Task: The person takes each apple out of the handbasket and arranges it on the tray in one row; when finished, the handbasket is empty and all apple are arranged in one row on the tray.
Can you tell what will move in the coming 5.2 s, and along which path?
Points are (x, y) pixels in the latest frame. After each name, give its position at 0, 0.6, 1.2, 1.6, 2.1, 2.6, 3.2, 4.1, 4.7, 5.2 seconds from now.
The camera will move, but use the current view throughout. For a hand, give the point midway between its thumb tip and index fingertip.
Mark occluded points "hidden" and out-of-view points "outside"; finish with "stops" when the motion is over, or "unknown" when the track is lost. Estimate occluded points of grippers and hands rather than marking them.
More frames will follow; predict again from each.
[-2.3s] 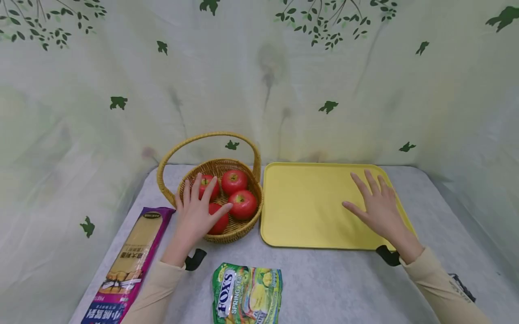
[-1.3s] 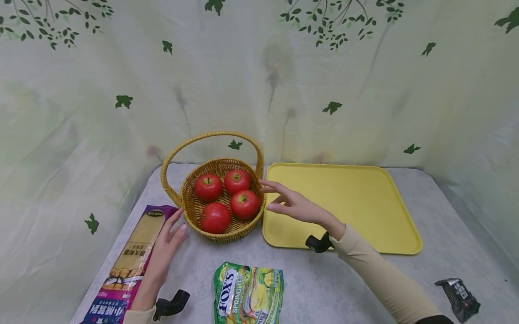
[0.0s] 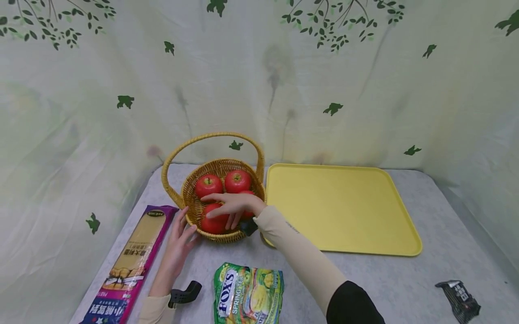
red apple: (214, 219) (214, 220) (219, 207) (247, 199) (285, 187) (289, 190) (285, 195) stops
right hand: (198, 208) (197, 214) (209, 199) (241, 187) (279, 180) (284, 183) (279, 188) (265, 182) (233, 196) (228, 209)

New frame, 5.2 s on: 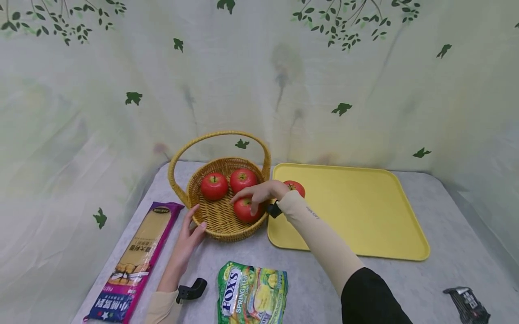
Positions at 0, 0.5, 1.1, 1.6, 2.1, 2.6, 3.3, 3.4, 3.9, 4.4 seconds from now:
red apple: (248, 209) (244, 206) (268, 192) (308, 187) (333, 192) (330, 196) (325, 198) stops
right hand: (234, 208) (230, 203) (256, 188) (297, 182) (322, 186) (318, 189) (314, 189) (315, 186) (307, 178) (268, 188)

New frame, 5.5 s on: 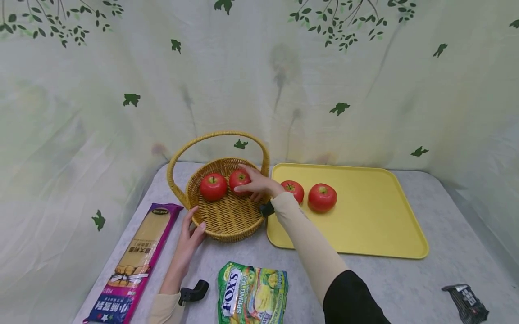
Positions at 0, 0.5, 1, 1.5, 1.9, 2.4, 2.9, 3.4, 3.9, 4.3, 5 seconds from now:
red apple: (242, 182) (240, 185) (239, 188) (247, 192) (270, 191) (326, 185) (364, 193) (362, 203) (358, 203) stops
right hand: (229, 176) (227, 182) (226, 183) (235, 188) (261, 186) (318, 180) (356, 188) (354, 196) (348, 198) (356, 192) (307, 192)

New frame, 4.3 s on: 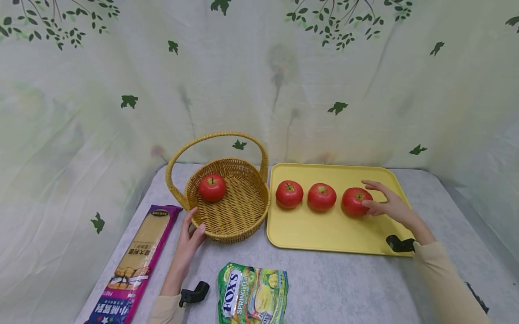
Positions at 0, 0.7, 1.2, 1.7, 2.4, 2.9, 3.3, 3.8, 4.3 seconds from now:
red apple: (212, 188) (212, 188) (212, 188) (212, 188) (211, 187) (210, 189) (214, 181) (246, 189) (310, 186)
right hand: (355, 191) (305, 192) (240, 197) (212, 179) (203, 181) (201, 184) (205, 176) (239, 183) (305, 181)

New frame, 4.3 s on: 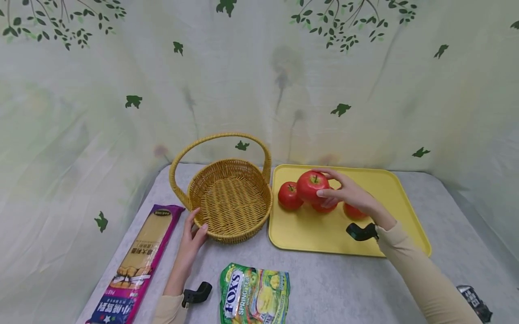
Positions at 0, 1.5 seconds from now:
red apple: (313, 187) (402, 210)
right hand: (308, 182) (399, 203)

